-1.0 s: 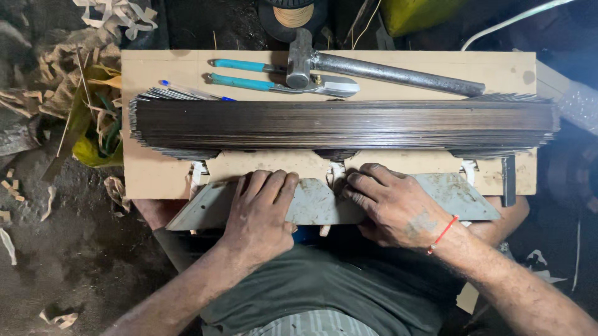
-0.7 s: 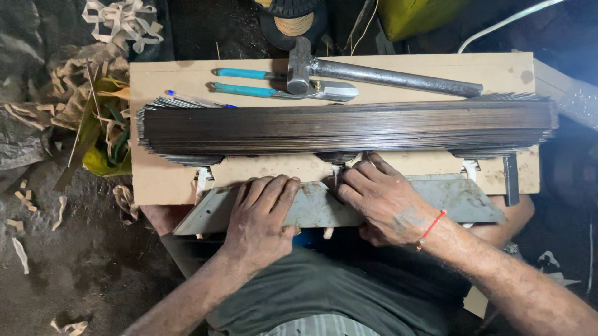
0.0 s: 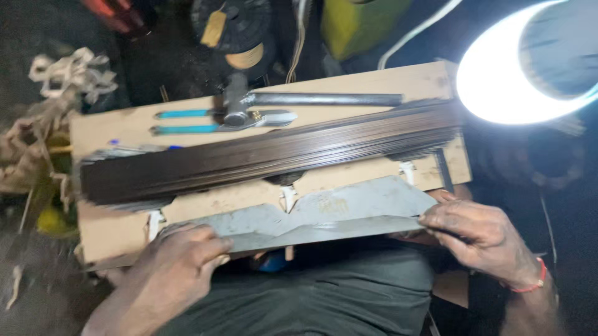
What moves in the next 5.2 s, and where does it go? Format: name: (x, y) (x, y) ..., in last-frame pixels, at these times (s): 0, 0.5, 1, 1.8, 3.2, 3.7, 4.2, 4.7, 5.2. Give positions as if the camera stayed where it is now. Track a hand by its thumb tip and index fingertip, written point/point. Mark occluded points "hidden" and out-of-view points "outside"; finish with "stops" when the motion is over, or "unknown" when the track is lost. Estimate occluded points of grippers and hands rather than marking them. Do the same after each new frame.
grey notched steel lamination sheet: (313, 233) (365, 175) (377, 166) (414, 164) (313, 188) (297, 190) (289, 191) (285, 183) (284, 187)
left hand: (220, 260)/(233, 244) (328, 210)/(352, 172) (351, 191)/(372, 151) (403, 173)/(419, 142) (276, 175)/(270, 182) (265, 192)/(264, 186) (242, 201)/(239, 206) (229, 202)/(230, 202) (167, 210)/(152, 226)
right hand: (432, 232)/(421, 219) (431, 176)/(449, 164) (418, 173)/(434, 164) (422, 171)/(433, 163) (468, 177)/(470, 174) (452, 178)/(454, 173) (430, 175)/(427, 169) (405, 167)/(423, 169) (414, 174)/(435, 177)

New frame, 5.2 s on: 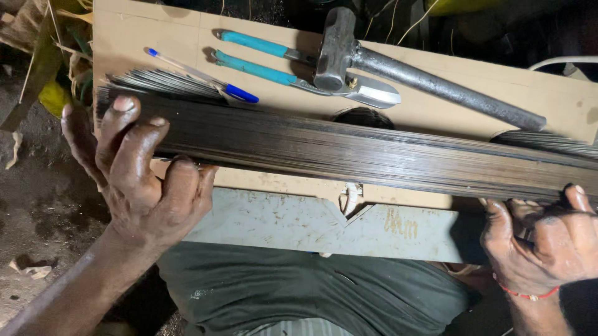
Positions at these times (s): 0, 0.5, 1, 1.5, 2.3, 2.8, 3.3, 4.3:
grey notched steel lamination sheet: (343, 234) (343, 234) (347, 196) (351, 204) (354, 198) (368, 185) (342, 167) (313, 179)
left hand: (202, 162)/(182, 178) (222, 163)/(186, 168) (322, 233)/(333, 211) (321, 255)/(351, 229) (183, 250)/(182, 232) (160, 214)/(147, 182) (179, 217)/(89, 158) (166, 195)/(110, 162)
right hand: (497, 212)/(520, 225) (467, 222)/(495, 223) (369, 256)/(386, 196) (375, 268)/(398, 225) (429, 228)/(421, 210) (298, 203)/(283, 187) (259, 170)/(256, 154) (240, 173)/(220, 159)

